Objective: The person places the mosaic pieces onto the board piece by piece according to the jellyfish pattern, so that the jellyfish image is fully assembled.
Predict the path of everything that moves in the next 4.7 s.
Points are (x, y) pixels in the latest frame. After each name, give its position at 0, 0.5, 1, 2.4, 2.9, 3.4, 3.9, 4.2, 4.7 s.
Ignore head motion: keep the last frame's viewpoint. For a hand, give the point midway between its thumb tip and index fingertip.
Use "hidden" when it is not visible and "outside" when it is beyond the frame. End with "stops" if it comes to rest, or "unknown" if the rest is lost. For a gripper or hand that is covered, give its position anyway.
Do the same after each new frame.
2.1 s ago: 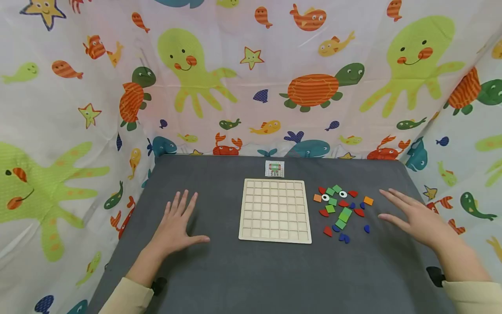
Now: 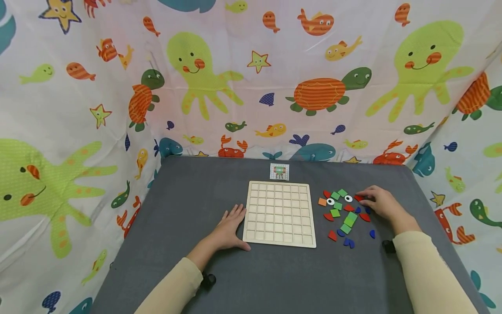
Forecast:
red quarter-circle tile: (358, 198) (362, 194) (358, 189) (324, 188) (315, 188) (302, 188) (295, 192) stops
right hand: (358, 198) (361, 195) (357, 191) (324, 189) (313, 190) (301, 190) (294, 194) stops

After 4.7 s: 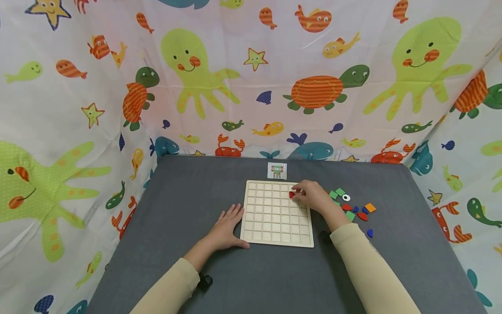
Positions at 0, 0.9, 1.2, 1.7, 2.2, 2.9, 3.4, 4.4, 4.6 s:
green square tile: (351, 215) (351, 215) (351, 215) (351, 215) (349, 215) (349, 212) (336, 200) (307, 195) (303, 194)
right hand: (293, 193) (322, 193) (338, 198) (351, 208) (351, 216) (350, 211) (338, 201) (309, 194) (305, 194)

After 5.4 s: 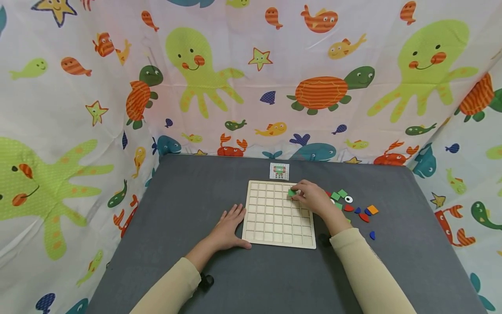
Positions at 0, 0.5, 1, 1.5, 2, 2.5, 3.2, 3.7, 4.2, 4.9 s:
green square tile: (345, 229) (345, 229) (345, 229) (345, 229) (345, 229) (345, 229) (345, 229) (345, 230) (345, 229) (341, 216)
right hand: (292, 193) (288, 194) (287, 195) (289, 193) (309, 192) (328, 200) (347, 221) (347, 233) (345, 232) (342, 217)

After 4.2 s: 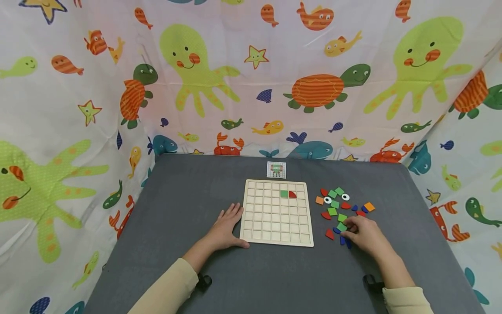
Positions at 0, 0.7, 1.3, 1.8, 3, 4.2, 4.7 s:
green square tile: (342, 227) (338, 214) (315, 197) (299, 189) (277, 192) stops
right hand: (342, 229) (339, 215) (317, 198) (300, 190) (278, 193) (291, 190) (319, 195)

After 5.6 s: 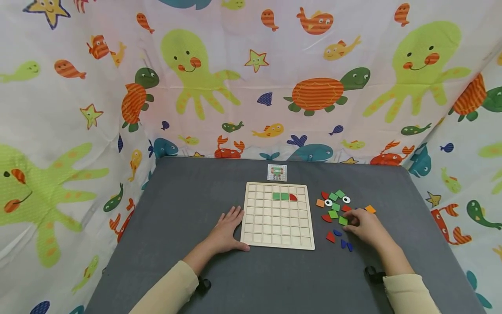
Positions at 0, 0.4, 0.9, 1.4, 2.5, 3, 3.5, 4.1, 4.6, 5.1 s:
light green square tile: (343, 221) (342, 220) (337, 210) (315, 196) (273, 192) (268, 195) stops
right hand: (343, 222) (342, 221) (337, 211) (315, 197) (274, 192) (268, 195) (268, 193) (287, 190) (308, 189) (325, 191)

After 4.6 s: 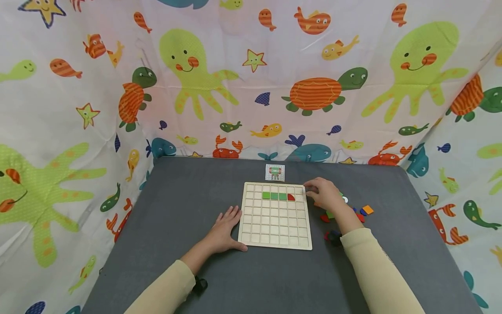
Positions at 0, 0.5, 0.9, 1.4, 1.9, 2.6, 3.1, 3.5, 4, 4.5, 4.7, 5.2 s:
red quarter-circle tile: (322, 195) (322, 195) (322, 196) (318, 194) (311, 190) (292, 187) (277, 188) (266, 189) (260, 191) (258, 194) stops
right hand: (306, 189) (322, 191) (323, 194) (319, 193) (312, 190) (292, 188) (279, 189) (268, 190) (262, 191) (259, 196) (259, 196) (261, 190)

